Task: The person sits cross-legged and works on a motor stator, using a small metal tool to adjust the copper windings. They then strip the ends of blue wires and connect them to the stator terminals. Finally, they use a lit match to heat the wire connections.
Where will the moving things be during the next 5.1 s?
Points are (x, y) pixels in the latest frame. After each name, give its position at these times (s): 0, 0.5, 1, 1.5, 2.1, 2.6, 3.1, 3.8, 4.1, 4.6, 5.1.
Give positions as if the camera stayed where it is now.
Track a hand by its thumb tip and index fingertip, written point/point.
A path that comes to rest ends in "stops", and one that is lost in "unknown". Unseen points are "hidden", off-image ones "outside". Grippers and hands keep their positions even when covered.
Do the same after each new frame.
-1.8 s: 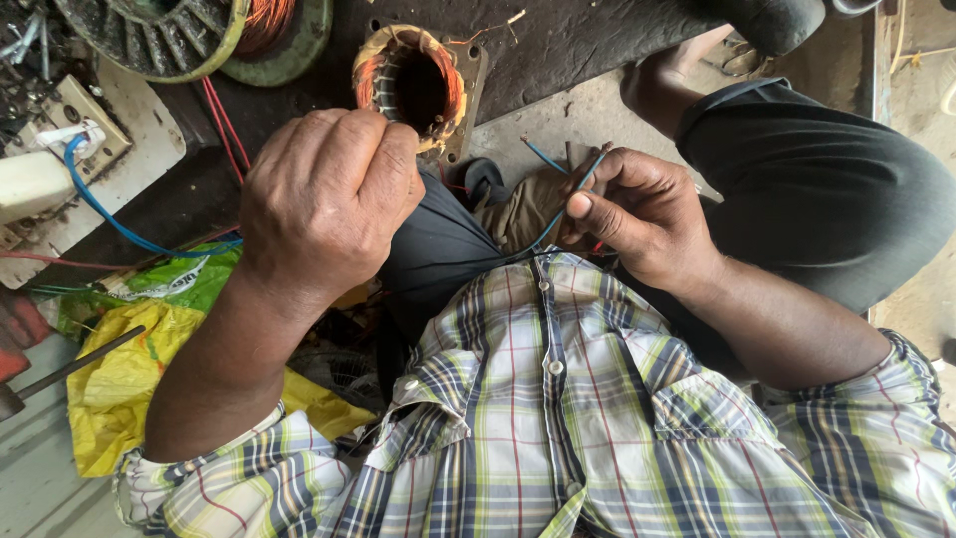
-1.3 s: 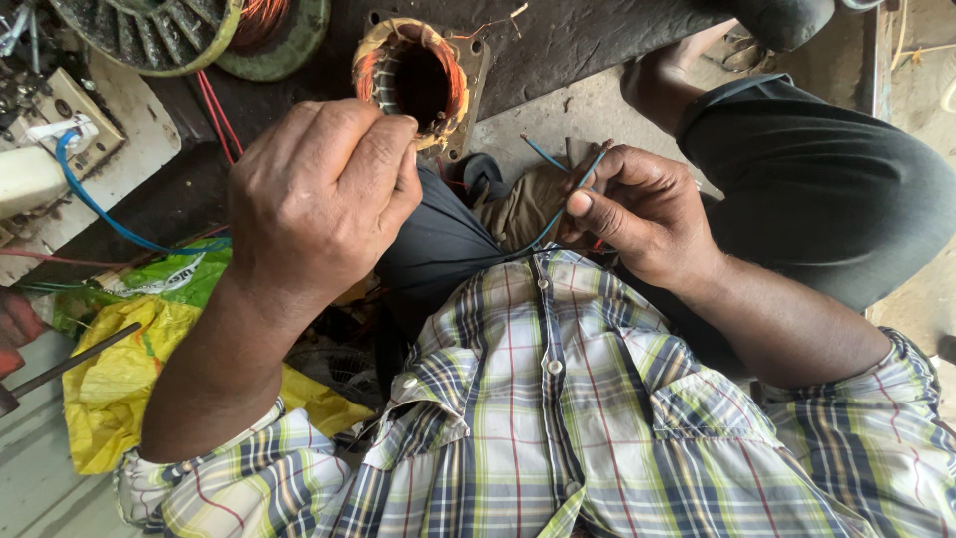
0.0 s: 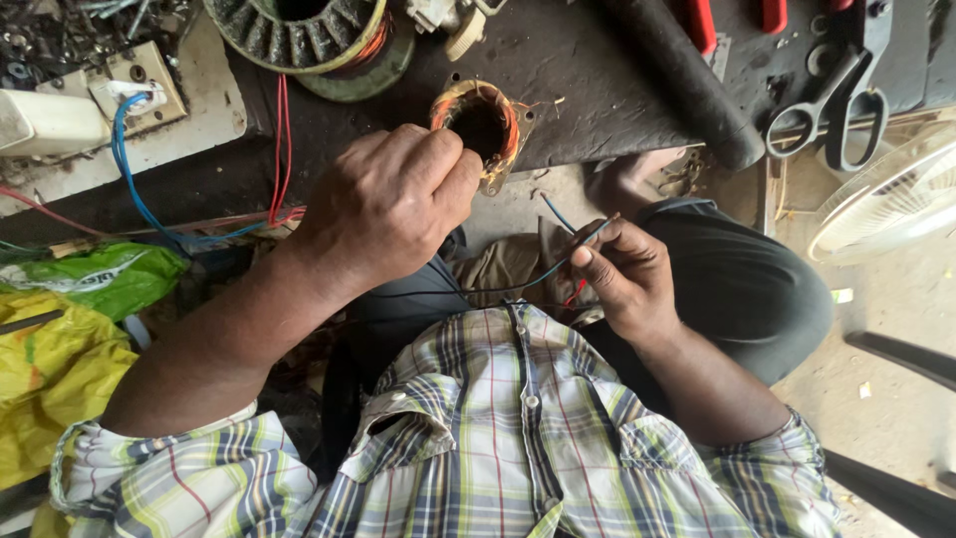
blue test lead wire: (565, 260) (568, 268) (439, 190) stops
blue test lead wire: (563, 218) (559, 238) (615, 198) (579, 128) (579, 125) (580, 127) (579, 127) (577, 129) (568, 126) stops
left hand: (463, 170)/(459, 163) (550, 301)/(542, 264) (431, 213)/(418, 193) (427, 203)/(407, 199) (430, 202)/(414, 191) (428, 201)/(413, 195) stops
right hand: (579, 257)/(583, 260) (562, 280)/(566, 277) (619, 235)/(635, 215) (597, 149)/(601, 142) (601, 151)/(601, 140) (599, 151)/(603, 148) (600, 152)/(603, 147) (601, 156)/(598, 146) (589, 152)/(587, 149) stops

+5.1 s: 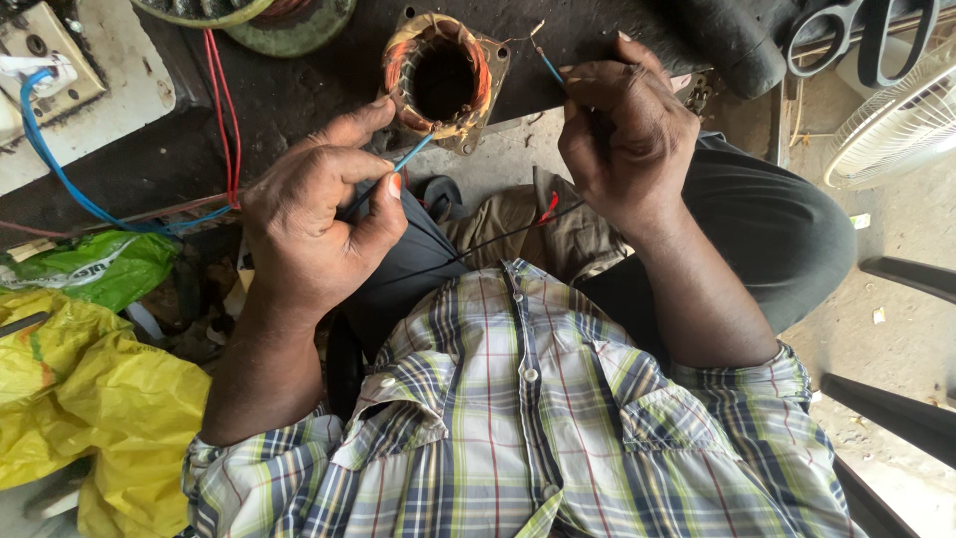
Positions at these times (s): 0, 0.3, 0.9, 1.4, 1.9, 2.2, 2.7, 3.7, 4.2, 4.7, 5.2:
blue test lead wire: (406, 157) (407, 158) (408, 158) (406, 161) (407, 162) (408, 162) (408, 160) (415, 170) (469, 198) (507, 205) (505, 196)
left hand: (396, 173)/(376, 170) (396, 173)/(374, 172) (399, 172)/(377, 172) (395, 176)/(375, 173) (395, 178)/(373, 177) (396, 176)/(374, 176) (398, 176)/(376, 175) (403, 190)/(379, 185) (463, 233)/(443, 224) (500, 237)/(480, 224) (502, 232)/(480, 221)

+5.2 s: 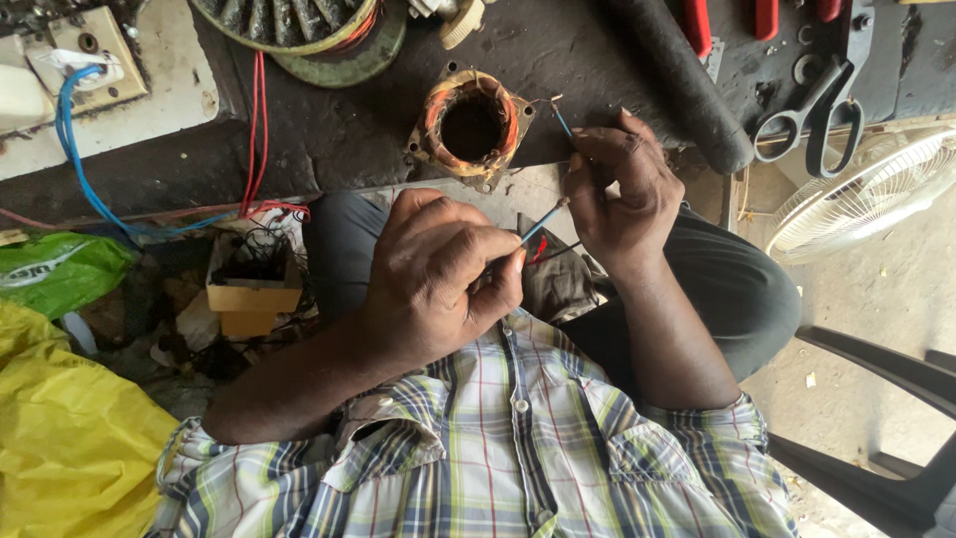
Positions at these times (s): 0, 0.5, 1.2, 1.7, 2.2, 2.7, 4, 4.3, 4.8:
blue test lead wire: (535, 227) (527, 224) (528, 225) (525, 225) (525, 231) (543, 274) (597, 368) (555, 304) (555, 304)
blue test lead wire: (565, 126) (564, 125) (564, 125) (562, 126) (563, 126) (630, 151) (683, 406) (577, 323) (577, 323)
thin copper lead wire with cream sleeve: (550, 100) (550, 100) (550, 100) (550, 100) (550, 100) (550, 100) (550, 100) (559, 97) (581, 107)
left hand: (525, 259)/(511, 247) (518, 253)/(505, 242) (518, 254)/(507, 245) (517, 252)/(504, 245) (517, 255)/(504, 249) (537, 303)/(527, 284) (574, 104)/(549, 75) (570, 96)/(554, 89) (616, 117)/(623, 101)
right hand: (582, 156)/(582, 143) (580, 157)/(583, 144) (579, 157)/(582, 144) (578, 158)/(580, 145) (578, 158)/(582, 147) (633, 190)/(646, 169) (756, 397)/(733, 385) (738, 445)/(732, 435) (623, 136)/(613, 113)

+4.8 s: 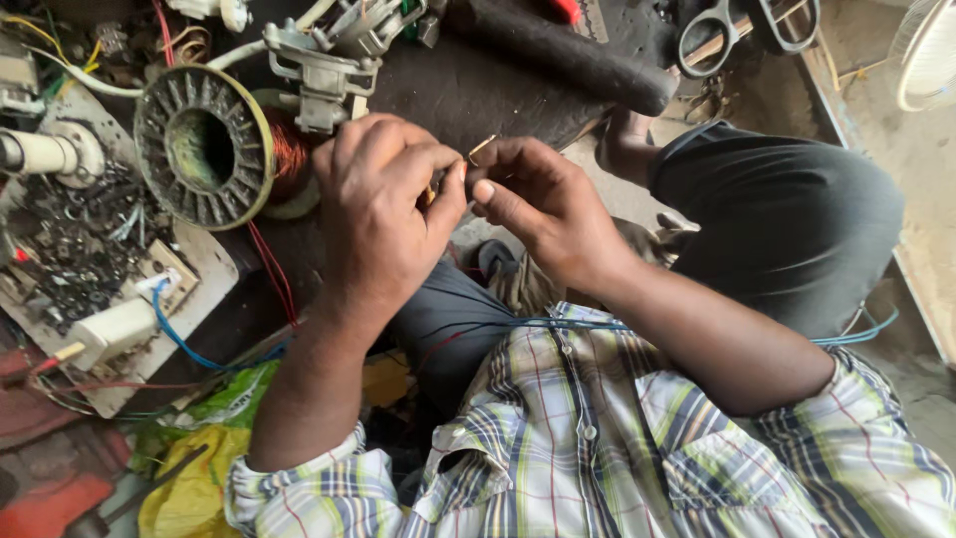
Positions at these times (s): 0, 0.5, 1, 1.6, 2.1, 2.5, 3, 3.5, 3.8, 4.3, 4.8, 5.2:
thin copper lead wire with cream sleeve: (474, 152) (479, 163) (489, 159) (472, 180) (471, 176) (473, 171) (468, 166) (476, 168) stops
left hand: (461, 173)/(450, 163) (470, 173)/(463, 158) (499, 156)/(486, 148) (478, 148)/(473, 154) (481, 149)/(472, 147) (481, 144)/(473, 149) (477, 138)/(472, 144) (484, 148)/(475, 143) (484, 148)/(472, 149) (473, 141)/(468, 143) stops
right hand: (475, 184)/(470, 162) (498, 174)/(481, 173) (493, 181)/(482, 180) (496, 193)/(488, 180) (492, 188)/(496, 177) (492, 181)/(489, 177) (505, 172)/(485, 170) (491, 169)/(483, 169) (483, 166)/(488, 177) (499, 184)/(479, 172) (479, 168)/(480, 176) (497, 180)/(480, 171)

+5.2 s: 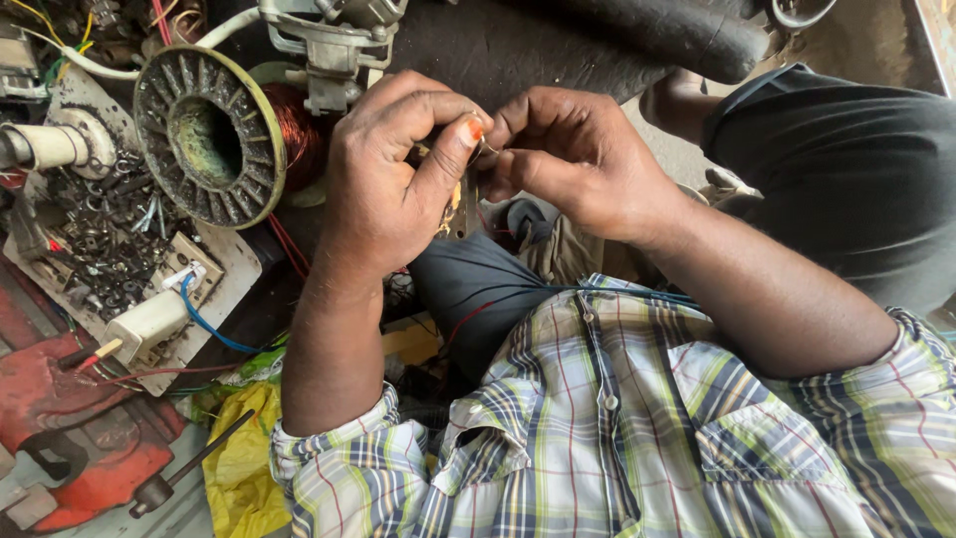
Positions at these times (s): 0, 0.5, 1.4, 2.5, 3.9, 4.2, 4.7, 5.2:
thin copper lead wire with cream sleeve: (487, 145) (492, 145) (482, 140) (476, 141) (469, 137) (480, 142) (484, 132) (478, 156)
left hand: (477, 119)/(476, 118) (484, 123)/(482, 127) (472, 118)/(475, 118) (466, 121)/(468, 120) (456, 118)/(458, 120) (471, 125)/(468, 117) (456, 134)/(457, 115) (347, 290)/(321, 266)
right hand: (509, 157)/(490, 147) (505, 157)/(496, 155) (507, 163)/(491, 150) (511, 153)/(489, 141) (494, 158)/(493, 131) (501, 163)/(495, 129) (515, 184)/(509, 145) (513, 187)/(508, 147)

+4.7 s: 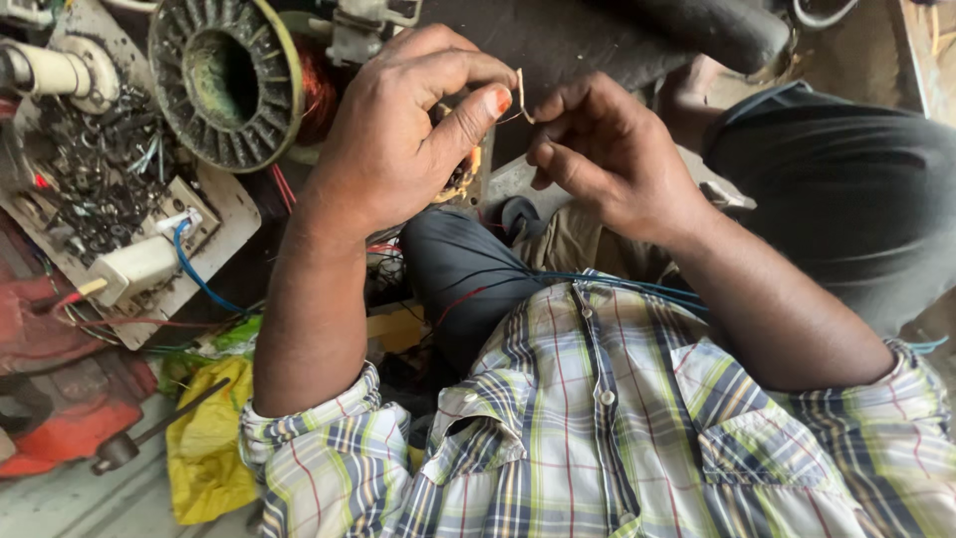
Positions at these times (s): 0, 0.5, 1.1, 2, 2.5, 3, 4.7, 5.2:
thin copper lead wire with cream sleeve: (523, 105) (510, 131) (534, 118) (531, 109) (501, 135) (513, 100) (453, 136) (485, 129)
left hand: (505, 96)/(507, 78) (369, 247)/(345, 218) (376, 290)/(364, 276) outside outside outside outside outside
right hand: (548, 162)/(546, 122) (543, 166)/(542, 125) (542, 158)/(538, 124) (562, 168)/(551, 135) (529, 181)/(509, 147) (536, 152)/(522, 120) (487, 182)/(474, 149) (513, 181)/(503, 146)

